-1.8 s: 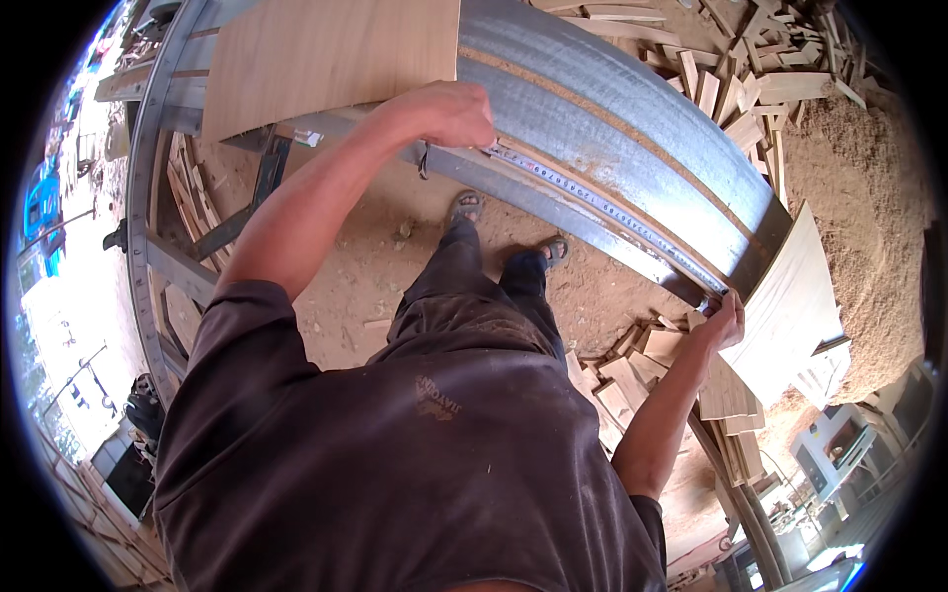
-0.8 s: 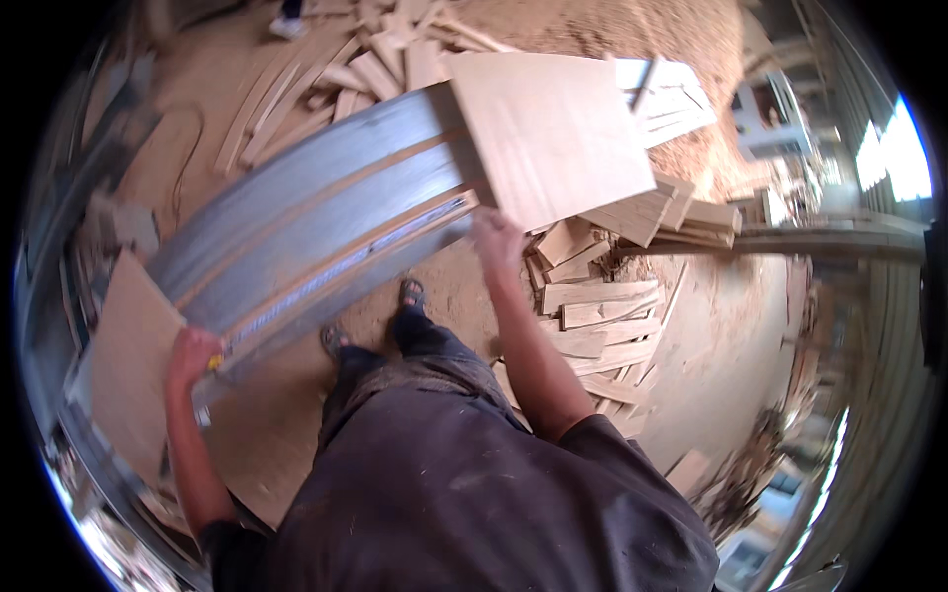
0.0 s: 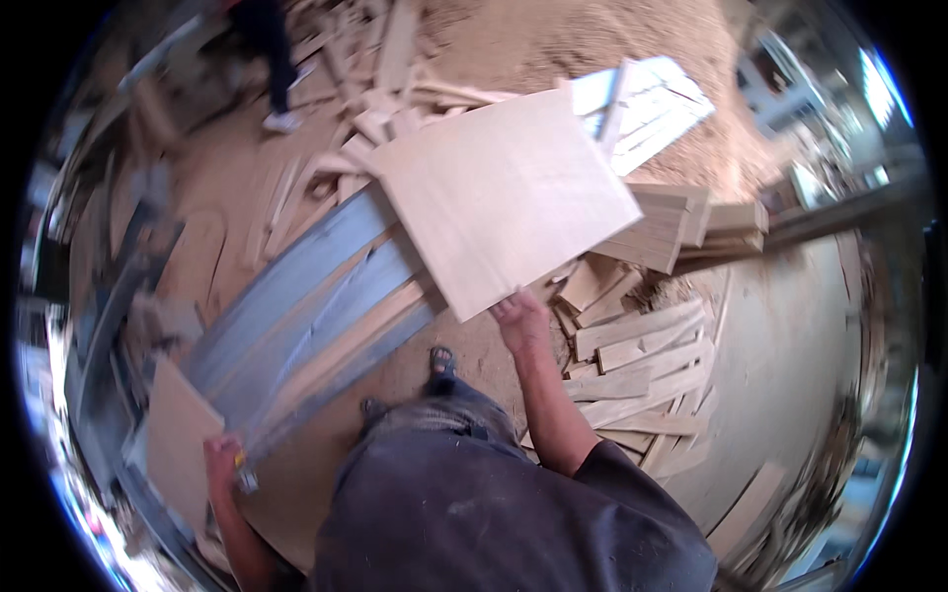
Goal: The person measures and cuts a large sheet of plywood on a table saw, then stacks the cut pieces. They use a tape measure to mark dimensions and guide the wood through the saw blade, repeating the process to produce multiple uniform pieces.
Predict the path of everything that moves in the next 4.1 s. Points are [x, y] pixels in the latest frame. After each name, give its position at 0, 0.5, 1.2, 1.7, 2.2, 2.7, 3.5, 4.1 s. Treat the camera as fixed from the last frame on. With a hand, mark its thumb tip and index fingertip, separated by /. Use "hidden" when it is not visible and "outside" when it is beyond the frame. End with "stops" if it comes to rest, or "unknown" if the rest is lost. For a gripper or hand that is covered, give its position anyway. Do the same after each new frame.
yellow tape measure: [237, 459] [265, 489] [260, 518] [261, 475] [247, 448] [252, 439] stops
left hand: [237, 445]/[242, 447] [257, 479]/[260, 475] [247, 510]/[249, 502] [263, 470]/[265, 466] [252, 440]/[254, 439] [249, 435]/[253, 431] stops
right hand: [519, 288]/[509, 276] [397, 390]/[396, 394] [254, 502]/[260, 491] [337, 390]/[330, 390] [377, 337]/[376, 345] [384, 325]/[383, 337] [387, 318]/[389, 327] [386, 319]/[388, 328]

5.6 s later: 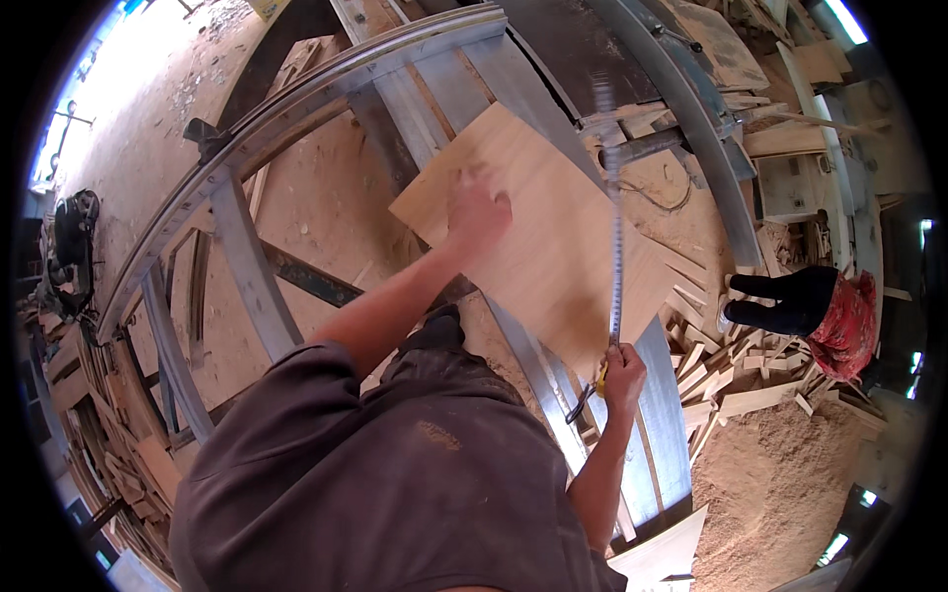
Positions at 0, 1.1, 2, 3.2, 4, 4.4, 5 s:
yellow tape measure: [604, 376] [672, 293] [674, 300] [675, 313] [624, 356] [617, 388] [614, 235]
rectangular tan plywood panel: [533, 237] [526, 259] [517, 272] [517, 272] [486, 260] [482, 266] [444, 165]
left hand: [504, 196]/[497, 170] [481, 185]/[472, 162] [650, 255]/[651, 247] [658, 267]/[643, 266] [394, 196]/[373, 197] [352, 218]/[358, 229] [319, 222]/[330, 221]
right hand: [613, 348]/[608, 358] [661, 285]/[667, 289] [660, 292]/[660, 297] [656, 292]/[656, 295] [606, 343]/[605, 347] [627, 366]/[615, 374] [634, 220]/[620, 218]

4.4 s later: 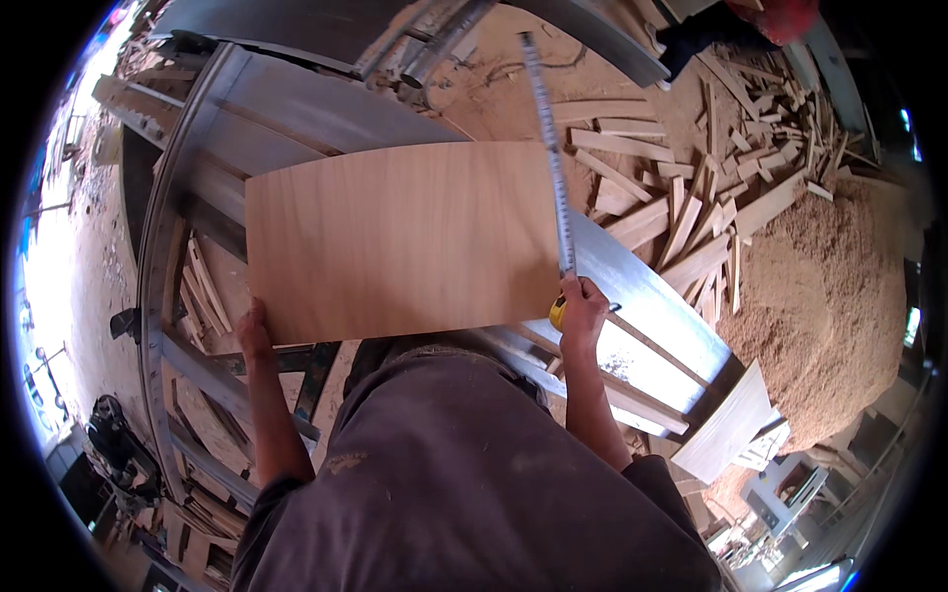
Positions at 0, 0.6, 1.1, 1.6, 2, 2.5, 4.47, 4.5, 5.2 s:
yellow tape measure: [561, 309] [453, 158] [392, 209] [316, 198] stops
rectangular tan plywood panel: [403, 240] [316, 177] [309, 174] [293, 171] [289, 173] [281, 169] [262, 160] [261, 160] [271, 159]
metal sliding saw table with crosscut fence: [615, 326] [615, 326] [615, 326] [615, 326] [615, 326] [409, 233] [370, 221] stops
left hand: [252, 298]/[266, 298] [239, 313]/[249, 303] [238, 313]/[251, 301] [238, 315]/[248, 304] [234, 314]/[245, 305] [251, 298]/[251, 289] [246, 294]/[247, 285] [245, 291]/[245, 282] [254, 270]/[255, 270]
right hand: [568, 275]/[560, 290] [478, 122]/[463, 131] [395, 217]/[398, 213] [324, 187]/[302, 154] [309, 179]/[287, 151] [304, 174]/[284, 149] [298, 166]/[275, 144] stops

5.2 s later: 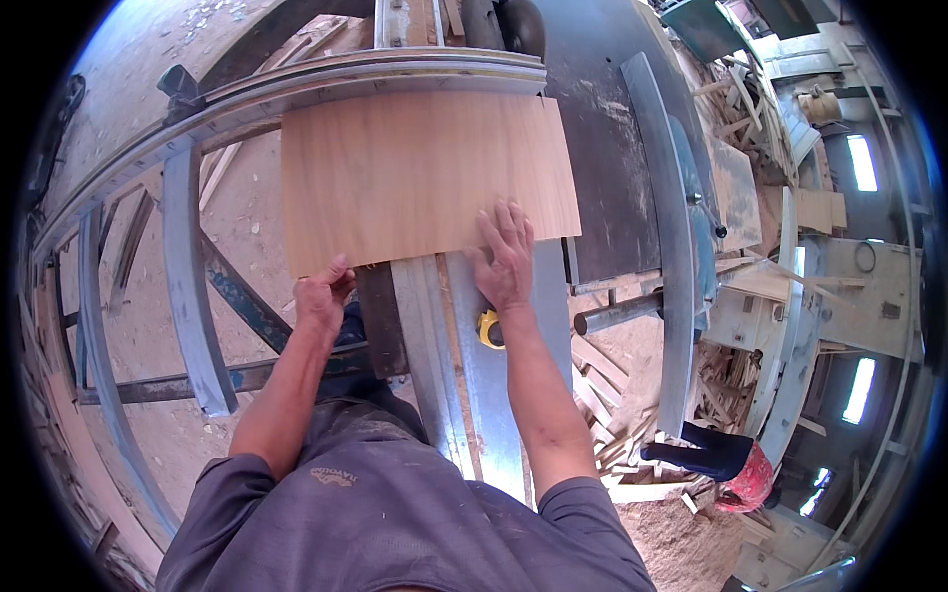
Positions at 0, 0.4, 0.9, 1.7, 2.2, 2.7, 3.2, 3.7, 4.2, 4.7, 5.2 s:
yellow tape measure: [492, 329] [492, 329] [492, 329] [492, 329] [492, 329] [492, 329] [492, 329] [492, 329] [479, 317] [453, 273] [444, 223]
rectangular tan plywood panel: [430, 178] [430, 175] [427, 169] [418, 155] [412, 146] [408, 137] [417, 148] [423, 170] [417, 177] [423, 184] [423, 184]
metal sliding saw table with crosscut fence: [471, 355] [471, 355] [471, 355] [464, 333] [470, 327] [479, 319] [483, 334] [476, 350] stops
left hand: [341, 256]/[338, 253] [339, 255]/[336, 254] [339, 287]/[337, 293] [352, 316]/[343, 325] [352, 309]/[342, 321] [355, 306]/[347, 318] [366, 321]/[354, 329] [363, 343]/[363, 331] [413, 255]/[424, 242] [438, 262]/[448, 245] [366, 249]/[371, 208]
right hand: [469, 250]/[483, 214] [469, 248]/[483, 212] [465, 240]/[481, 196] [457, 222]/[475, 178] [454, 210]/[471, 167] [459, 203]/[473, 161] [474, 221]/[486, 177] [472, 236]/[485, 191] [466, 354]/[482, 314] [440, 301]/[454, 266] [434, 254]/[431, 228]

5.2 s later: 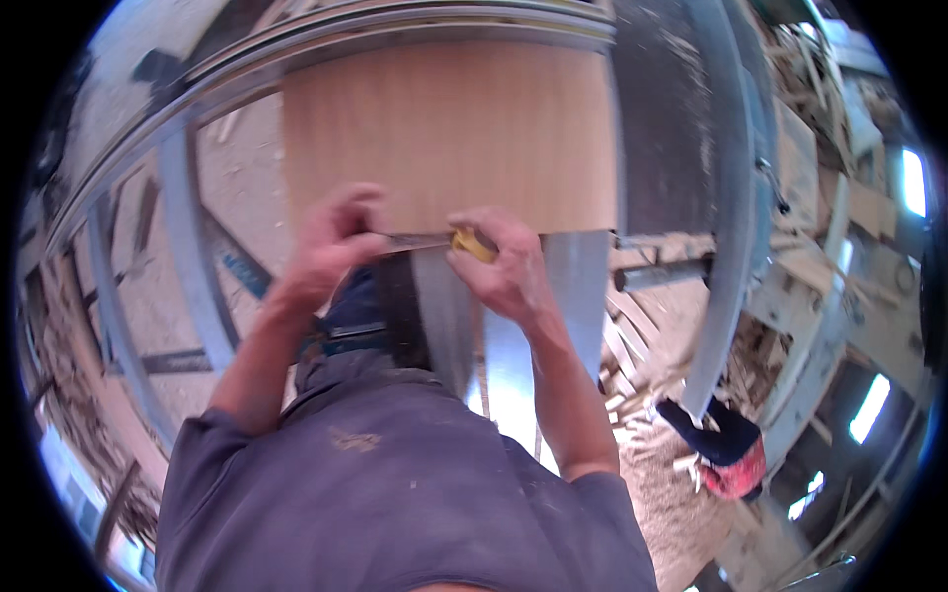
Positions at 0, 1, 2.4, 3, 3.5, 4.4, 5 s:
yellow tape measure: [472, 244] [661, 143] [664, 140] [670, 136] [580, 294] [593, 304] [593, 304]
left hand: [380, 247]/[385, 194] [260, 161]/[240, 152] [273, 163]/[276, 159] [270, 160]/[275, 159] [253, 108]/[270, 107] [285, 79]/[295, 72] [321, 60]/[286, 32]
right hand: [462, 253]/[459, 221] [640, 141]/[642, 127] [637, 136]/[642, 131] [643, 134]/[644, 131] [545, 303]/[553, 286] [470, 249]/[488, 193] [471, 243]/[492, 180]

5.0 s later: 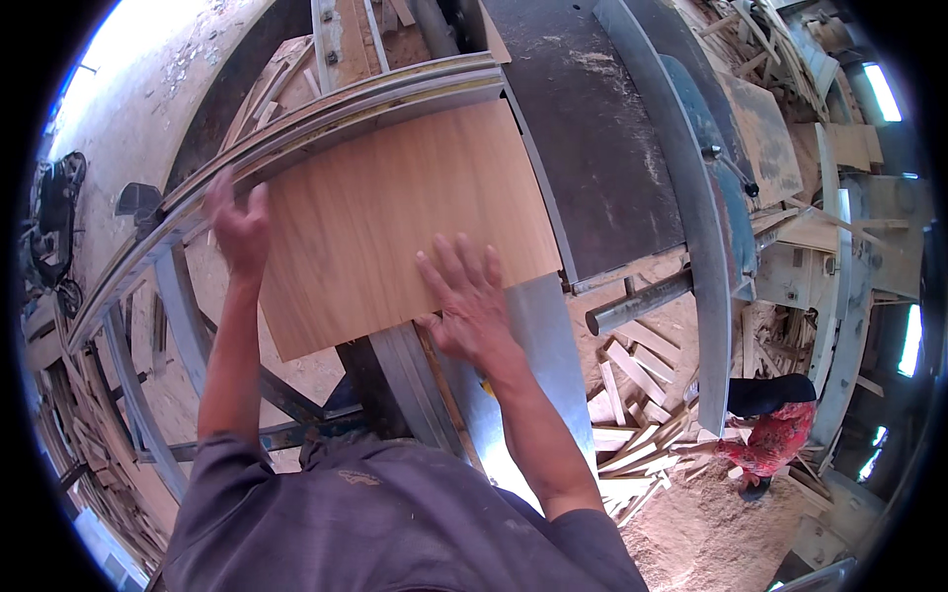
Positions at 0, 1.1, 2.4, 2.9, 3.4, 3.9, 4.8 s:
rectangular tan plywood panel: [407, 222] [393, 187] [374, 106] [372, 81] [371, 90] [383, 137] [413, 218]
metal sliding saw table with crosscut fence: [467, 407] [460, 370] [406, 233] [387, 187] [390, 214] [428, 292] [466, 418]
left hand: [261, 185]/[227, 167] [342, 118]/[319, 66] [328, 40]/[316, 0] [320, 19]/outside [319, 25]/outside [334, 62]/[321, 17] [366, 148]/[349, 86]
right hand: [424, 321]/[426, 259] [404, 276]/[405, 211] [368, 155]/[372, 94] [357, 121]/[359, 64] [363, 135]/[360, 75] [394, 195]/[386, 127] [500, 381]/[520, 349]

